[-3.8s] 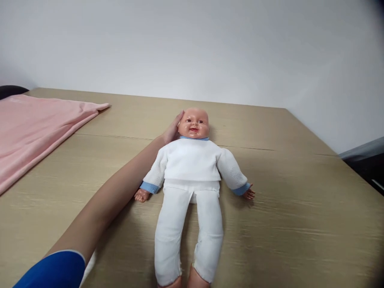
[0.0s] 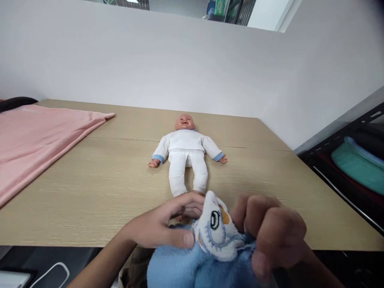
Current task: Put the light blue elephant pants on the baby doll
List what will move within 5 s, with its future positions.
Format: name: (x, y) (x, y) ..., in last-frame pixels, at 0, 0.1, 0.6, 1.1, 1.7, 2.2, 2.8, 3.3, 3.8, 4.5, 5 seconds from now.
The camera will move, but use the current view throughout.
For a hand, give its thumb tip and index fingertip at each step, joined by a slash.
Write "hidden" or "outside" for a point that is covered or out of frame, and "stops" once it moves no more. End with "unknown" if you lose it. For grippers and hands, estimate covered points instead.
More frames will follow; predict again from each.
light blue elephant pants: (201, 260) (197, 246) (197, 206) (204, 183) (197, 169) (193, 164) (198, 156) (199, 151) (200, 194) (191, 215) (192, 203)
left hand: (201, 247)/(213, 208) (196, 222)/(206, 190) (189, 183)/(187, 180) (192, 171)/(194, 156) unknown

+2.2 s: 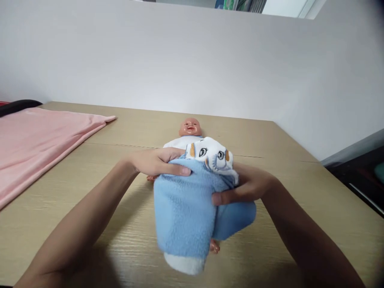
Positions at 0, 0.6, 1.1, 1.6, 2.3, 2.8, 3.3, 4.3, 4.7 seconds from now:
light blue elephant pants: (199, 196) (207, 184) (209, 182) (209, 235) (196, 251) (197, 237) (194, 232) (204, 244) (211, 241)
right hand: (215, 206)/(188, 180) (230, 199)/(207, 180) (220, 228)/(200, 186) (210, 217)/(207, 216) (200, 245)/(191, 229) (196, 231)/(190, 221) (195, 230)/(195, 213) (214, 224)/(211, 218) (231, 257)/(223, 241)

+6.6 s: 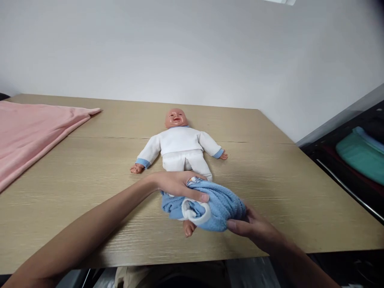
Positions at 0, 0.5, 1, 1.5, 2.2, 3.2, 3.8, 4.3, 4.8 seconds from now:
light blue elephant pants: (204, 205) (205, 214) (205, 214) (208, 219) (204, 210) (199, 193) (194, 191) (194, 190) (193, 186)
left hand: (207, 209)/(205, 198) (206, 221)/(203, 213) (206, 233)/(203, 219) (204, 213)/(208, 197) (200, 209)/(208, 194) (215, 196)/(206, 179) (180, 194)/(178, 187) (176, 198)/(172, 185) (170, 170)/(169, 175)
right hand: (225, 223)/(207, 207) (207, 235)/(207, 219) (214, 226)/(210, 213) (215, 220)/(213, 205) (217, 210)/(214, 201) (221, 198)/(213, 179) (209, 165)/(207, 168) (208, 167)/(209, 172) (208, 166)/(209, 171)

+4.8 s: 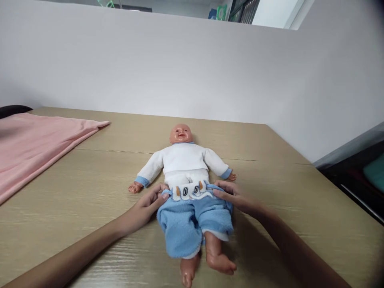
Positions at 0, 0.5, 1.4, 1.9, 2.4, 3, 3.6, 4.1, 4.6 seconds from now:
baby doll in white outfit: (186, 170) (186, 170) (183, 161) (184, 164) stops
light blue elephant pants: (194, 214) (189, 205) (185, 194) (184, 199) (182, 198) (184, 195) (189, 195) stops
left hand: (170, 194)/(169, 198) (166, 187)/(166, 185) (161, 180)/(167, 172) (162, 173)/(168, 171) (164, 164)/(165, 167) (160, 182)/(167, 171) (162, 165)/(165, 169) (160, 159)/(160, 168) (162, 164)/(163, 166)
right hand: (212, 190)/(214, 195) (206, 177)/(205, 179) (209, 179)/(205, 178) (208, 175)/(204, 177) (203, 168)/(204, 169) (208, 180)/(207, 179) (212, 166)/(207, 166) (217, 164)/(217, 174) (218, 164)/(217, 168)

